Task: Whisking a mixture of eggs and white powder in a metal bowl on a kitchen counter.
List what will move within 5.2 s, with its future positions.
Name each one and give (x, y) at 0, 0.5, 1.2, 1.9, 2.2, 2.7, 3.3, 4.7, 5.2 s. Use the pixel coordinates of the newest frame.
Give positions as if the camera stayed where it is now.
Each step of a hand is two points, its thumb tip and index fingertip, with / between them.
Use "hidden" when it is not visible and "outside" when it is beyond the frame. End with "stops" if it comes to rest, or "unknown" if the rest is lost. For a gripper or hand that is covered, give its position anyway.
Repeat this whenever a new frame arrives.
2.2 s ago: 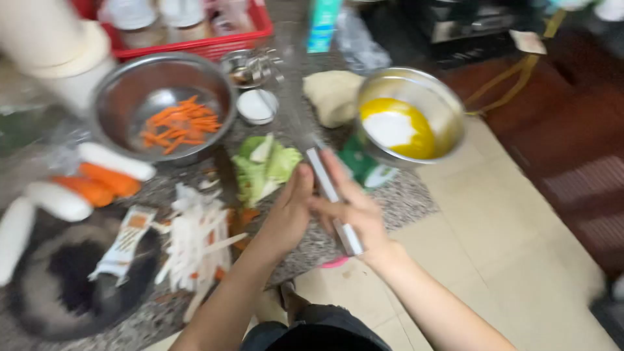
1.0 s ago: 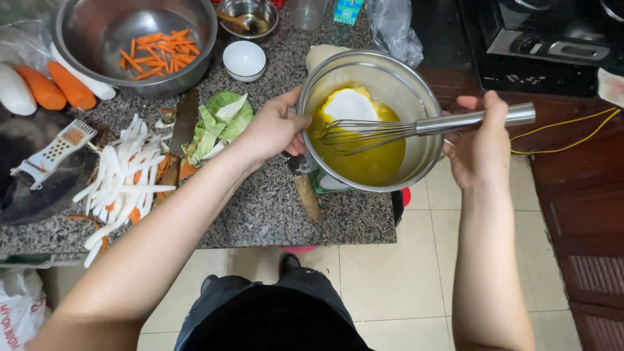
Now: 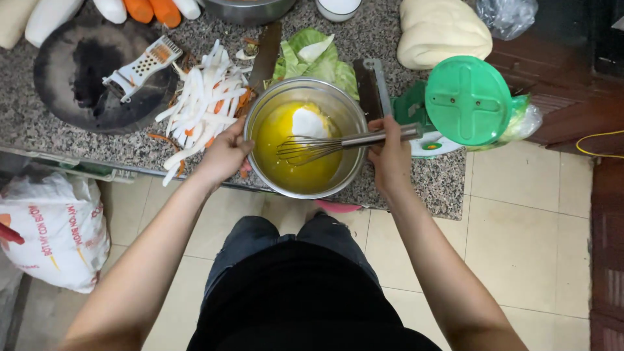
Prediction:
metal whisk: (349, 140) (345, 132) (348, 119) (359, 110) (350, 107) (340, 88) (333, 93) (325, 103) (327, 102)
right hand: (388, 118)/(372, 124) (377, 96)/(375, 123) (384, 79)/(382, 102) (390, 68)/(389, 89) (366, 62)/(372, 75) (357, 42)/(361, 62) (350, 44)/(353, 61) (334, 58)/(343, 71) (337, 58)/(342, 72)

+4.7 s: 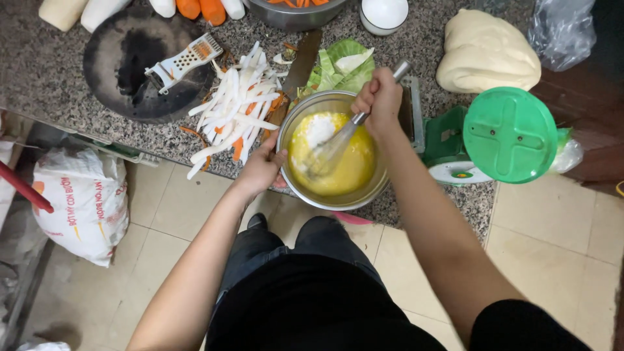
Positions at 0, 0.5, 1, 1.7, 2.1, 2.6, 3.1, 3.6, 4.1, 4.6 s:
metal whisk: (357, 120) (360, 120) (368, 108) (372, 102) (354, 116) (358, 115) (362, 111) (374, 101) (380, 102) (366, 111)
right hand: (373, 75)/(380, 90) (376, 76)/(380, 91) (391, 64)/(391, 80) (403, 61)/(396, 79) (360, 70)/(363, 83) (369, 68)/(369, 85) (383, 71)/(387, 75) (404, 62)/(396, 75) (407, 56)/(403, 72) (374, 67)/(371, 76)

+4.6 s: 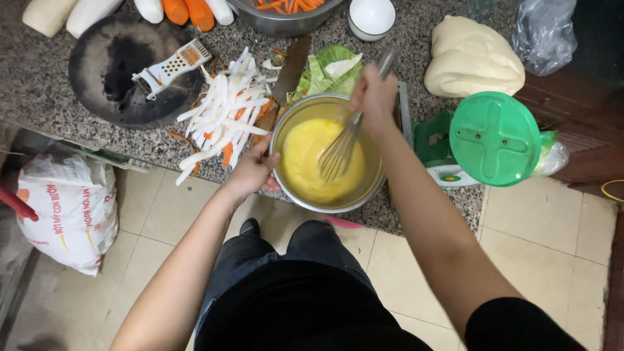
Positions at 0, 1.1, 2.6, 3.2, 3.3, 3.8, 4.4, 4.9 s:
metal whisk: (358, 115) (343, 116) (361, 97) (364, 94) (341, 112) (359, 95) (350, 106) (335, 102)
right hand: (365, 72)/(362, 81) (349, 74)/(354, 83) (384, 50)/(380, 65) (390, 48)/(387, 63) (355, 69)/(350, 83) (368, 47)/(374, 51) (337, 72)/(338, 70) (341, 63)/(343, 75)

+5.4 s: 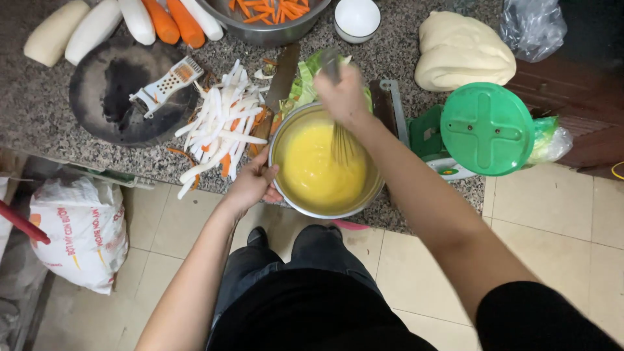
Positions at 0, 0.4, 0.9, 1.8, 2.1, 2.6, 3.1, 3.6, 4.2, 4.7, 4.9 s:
metal whisk: (338, 109) (347, 93) (330, 123) (337, 105) (336, 107) (344, 108) (338, 116) (367, 95) (360, 106) (340, 109) (363, 93)
right hand: (317, 76)/(324, 87) (344, 55)/(347, 65) (308, 96)/(313, 95) (339, 71)/(340, 77) (348, 66)/(347, 83) (329, 75)/(332, 76) (344, 76)/(344, 81) (377, 51)/(381, 54) (352, 63)/(360, 63) (346, 73)/(346, 80) (380, 49)/(380, 66)

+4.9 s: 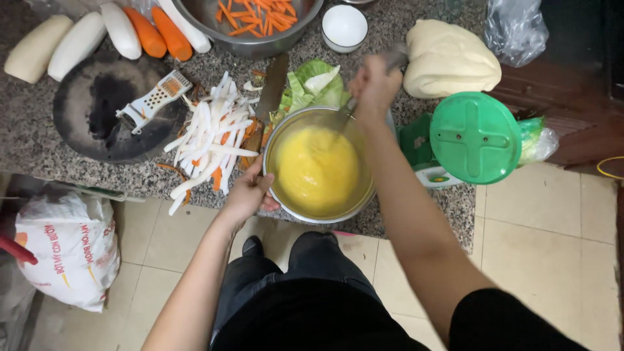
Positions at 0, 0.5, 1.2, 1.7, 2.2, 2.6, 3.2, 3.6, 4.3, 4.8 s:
metal mixing bowl with egg mixture: (322, 164) (322, 162) (323, 161) (323, 161) (322, 156) (322, 155) (330, 151) (331, 153) (325, 157) (322, 156)
metal whisk: (354, 102) (354, 121) (361, 100) (347, 122) (330, 108) (322, 126) (323, 93) (314, 114) (350, 100) (338, 129)
left hand: (270, 175)/(261, 157) (268, 174)/(260, 159) (273, 176)/(267, 156) (274, 176)/(265, 155) (276, 176)/(267, 150) (275, 173)/(266, 150) (284, 176)/(272, 155) (284, 175)/(272, 151) (290, 198)/(270, 178) (268, 177)/(259, 155)
right hand: (370, 60)/(371, 76) (344, 78)/(352, 86) (374, 54)/(376, 56) (344, 80)/(344, 83) (346, 64)/(354, 61) (309, 91)/(321, 99) (322, 48)/(322, 65) (304, 79)/(307, 80) (357, 59)/(356, 69) (346, 87)/(353, 108)

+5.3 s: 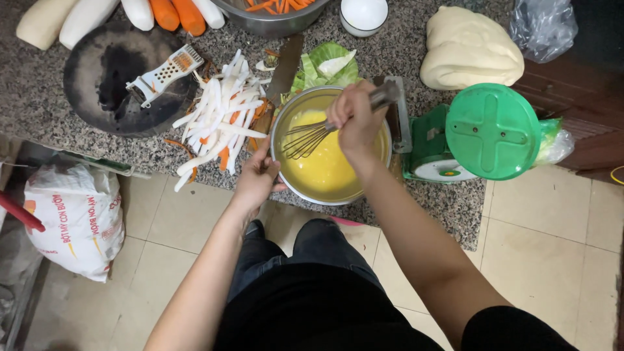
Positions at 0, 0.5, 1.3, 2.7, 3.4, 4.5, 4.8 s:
metal whisk: (336, 123) (309, 120) (318, 108) (348, 89) (340, 86) (326, 120) (364, 79)
left hand: (275, 162)/(266, 138) (278, 161)/(269, 137) (279, 162)/(272, 133) (288, 166)/(274, 138) stops
right hand: (347, 90)/(352, 110) (292, 92)/(302, 112) (308, 70)/(320, 82) (359, 49)/(361, 63) (352, 44)/(352, 54) (310, 82)/(327, 95) (390, 30)/(386, 50)

